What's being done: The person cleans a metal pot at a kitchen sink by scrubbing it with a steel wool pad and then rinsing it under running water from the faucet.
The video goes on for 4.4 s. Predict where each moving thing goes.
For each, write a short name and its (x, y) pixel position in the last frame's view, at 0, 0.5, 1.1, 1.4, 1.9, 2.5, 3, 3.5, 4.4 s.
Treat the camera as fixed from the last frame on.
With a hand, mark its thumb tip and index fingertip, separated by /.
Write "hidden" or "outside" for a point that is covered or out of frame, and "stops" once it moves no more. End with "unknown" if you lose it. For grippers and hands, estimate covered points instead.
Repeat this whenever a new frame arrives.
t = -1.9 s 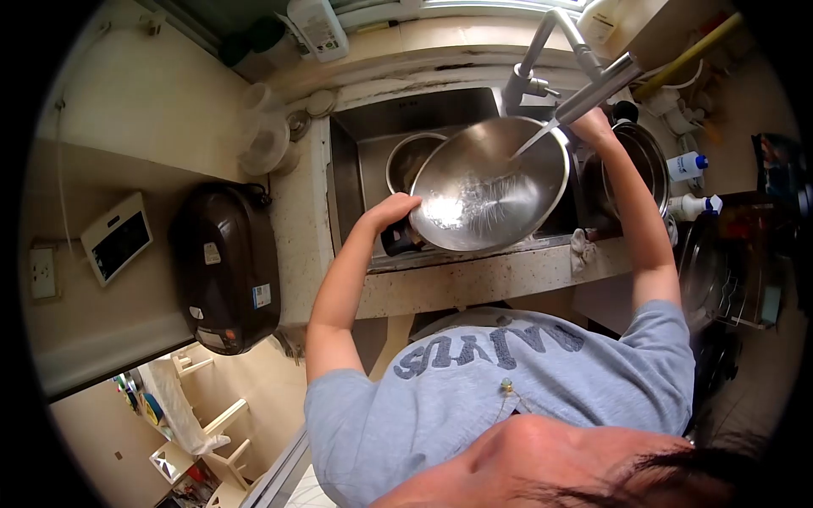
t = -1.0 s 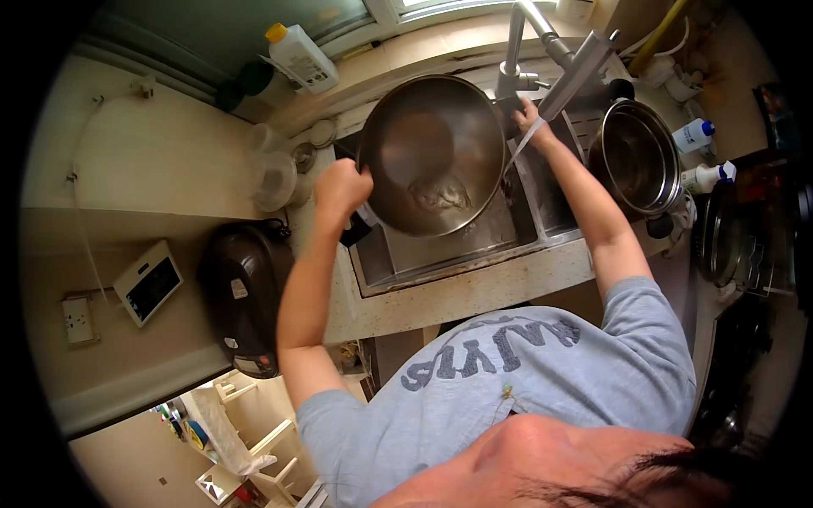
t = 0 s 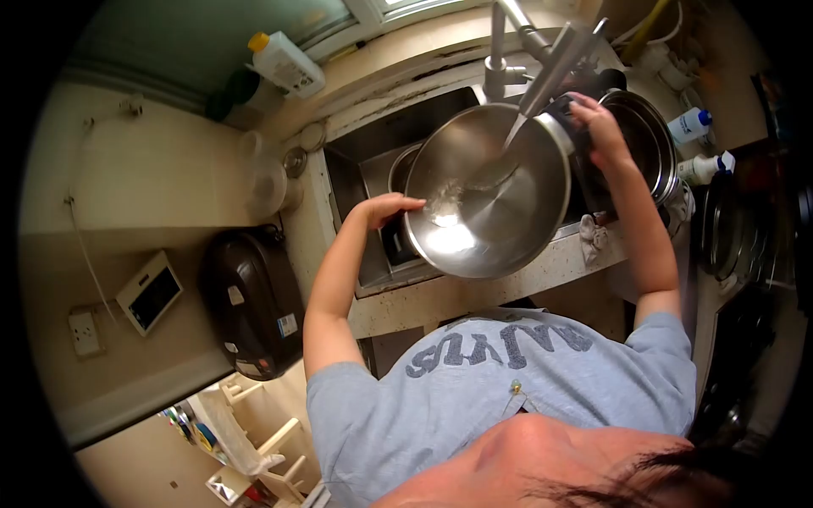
steel wok-style pot with black handles: (488, 190) (553, 158) (561, 162) (532, 160) (480, 184) (474, 183) (457, 169) (440, 159) (453, 174)
left hand: (424, 202)/(423, 214) (463, 183)/(450, 158) (488, 149)/(472, 150) (462, 158)/(454, 150) (491, 260)/(483, 252) (468, 185)/(477, 195) (427, 148)/(445, 158) (395, 154)/(413, 150) (436, 210)/(442, 233)
right hand: (569, 103)/(563, 93) (666, 111)/(661, 98) (673, 148)/(676, 119) (638, 146)/(645, 109) (544, 141)/(559, 106) (462, 150)/(476, 112) (483, 121)/(467, 120) (451, 188)/(446, 161) (461, 113)/(442, 126)

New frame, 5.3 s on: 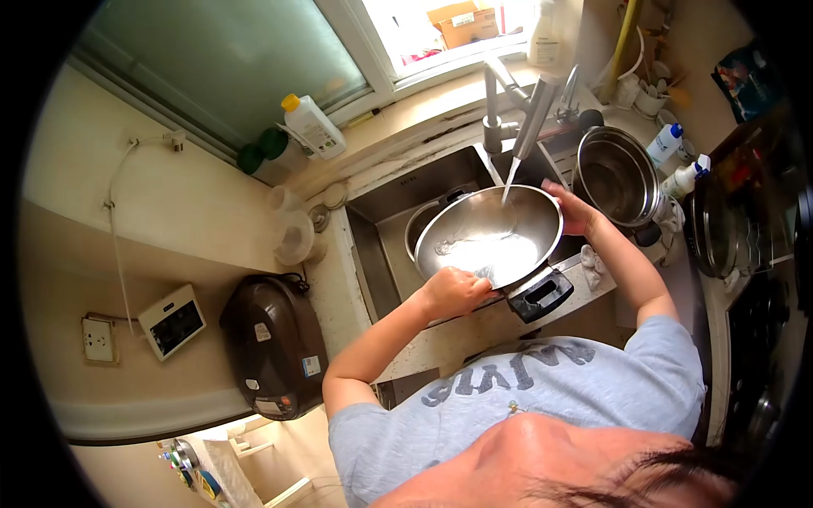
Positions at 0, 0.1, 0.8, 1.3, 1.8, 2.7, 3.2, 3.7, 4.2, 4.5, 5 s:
steel wok-style pot with black handles: (489, 239) (496, 239) (517, 228) (516, 227) (516, 227) (518, 241) (472, 263) (418, 240) (416, 247) (413, 250) (392, 266)
left hand: (490, 296)/(475, 293) (499, 299)/(482, 294) (508, 294)/(508, 290) (521, 295)/(519, 291) (524, 297)/(517, 292) (489, 297)/(490, 299) (433, 314)/(436, 307) (402, 225)/(397, 241) (417, 237)/(401, 244) (406, 257)/(386, 257) (403, 368)/(374, 334)
right hand: (546, 182)/(525, 203) (551, 214)/(541, 211) (570, 221)/(563, 193) (506, 131)/(511, 130) (560, 226)/(572, 194) (572, 216)/(573, 206) (531, 268)/(528, 245) (441, 290)/(445, 291) (427, 301)/(432, 303) (427, 300)/(425, 305) (406, 265)/(389, 254)

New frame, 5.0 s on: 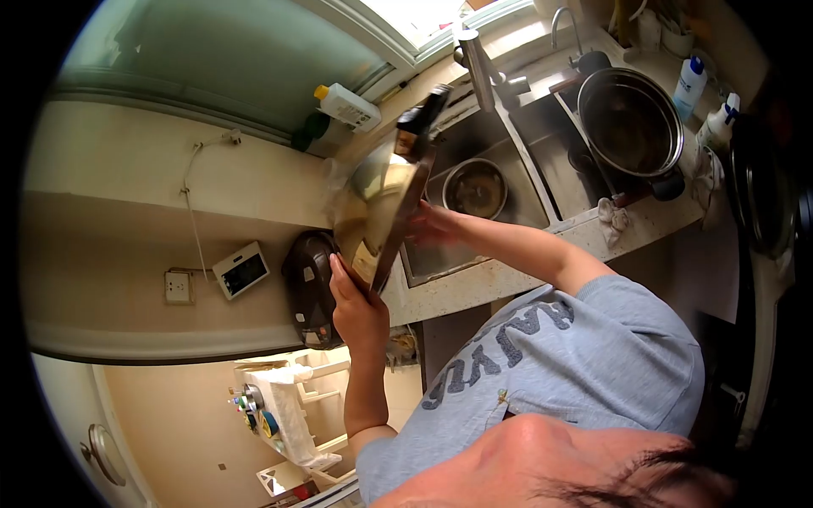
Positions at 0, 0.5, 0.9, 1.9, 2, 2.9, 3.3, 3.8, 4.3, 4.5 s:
steel wok-style pot with black handles: (379, 213) (424, 231) (444, 229) (379, 231) (374, 232) (369, 212) (375, 208) (386, 214) (395, 208) (395, 206)
left hand: (364, 288)/(331, 256) (373, 290)/(346, 267) (390, 287)/(371, 263) (360, 282)/(340, 262) (356, 282)/(335, 263) (319, 272)/(304, 259) (326, 272)/(306, 252) (334, 274)/(319, 251) (337, 272)/(325, 244) (335, 268)/(324, 240)
right hand: (406, 214)/(400, 206) (428, 214)/(417, 213) (443, 221)/(435, 218) (423, 215)/(445, 196) (420, 213)/(443, 195) (417, 213)/(433, 181) (425, 209)/(448, 175) (433, 214)/(463, 183) (439, 213)/(462, 186) (438, 205)/(452, 185)

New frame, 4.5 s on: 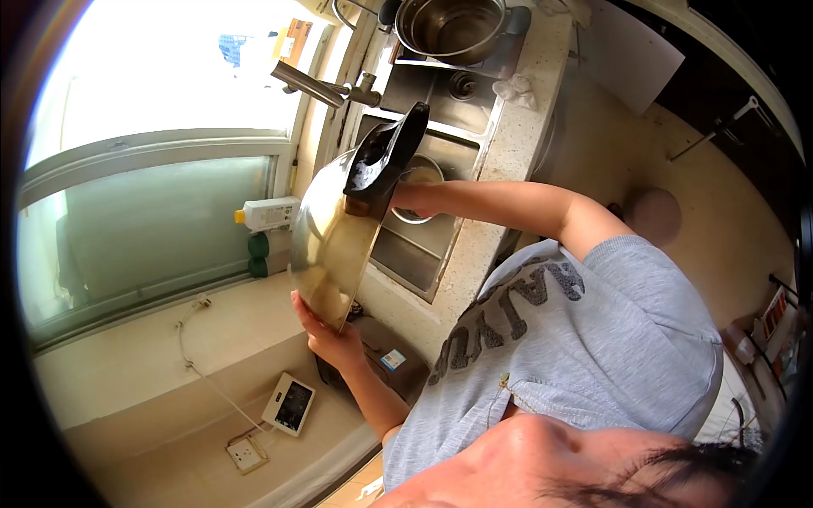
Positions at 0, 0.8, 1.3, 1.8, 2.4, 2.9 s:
steel wok-style pot with black handles: (339, 235) (324, 225) (278, 248) (322, 235) (323, 219) (373, 186)
left hand: (327, 320)/(291, 296) (282, 304)/(259, 287) (252, 339)/(231, 347) (268, 302)/(257, 298) (274, 287)/(259, 273) (298, 271)/(283, 246)
right hand: (379, 211)/(380, 190) (376, 161)/(374, 153) (329, 165)/(321, 150) (397, 188)/(377, 169) (386, 142)/(394, 143) (468, 139)/(476, 138)

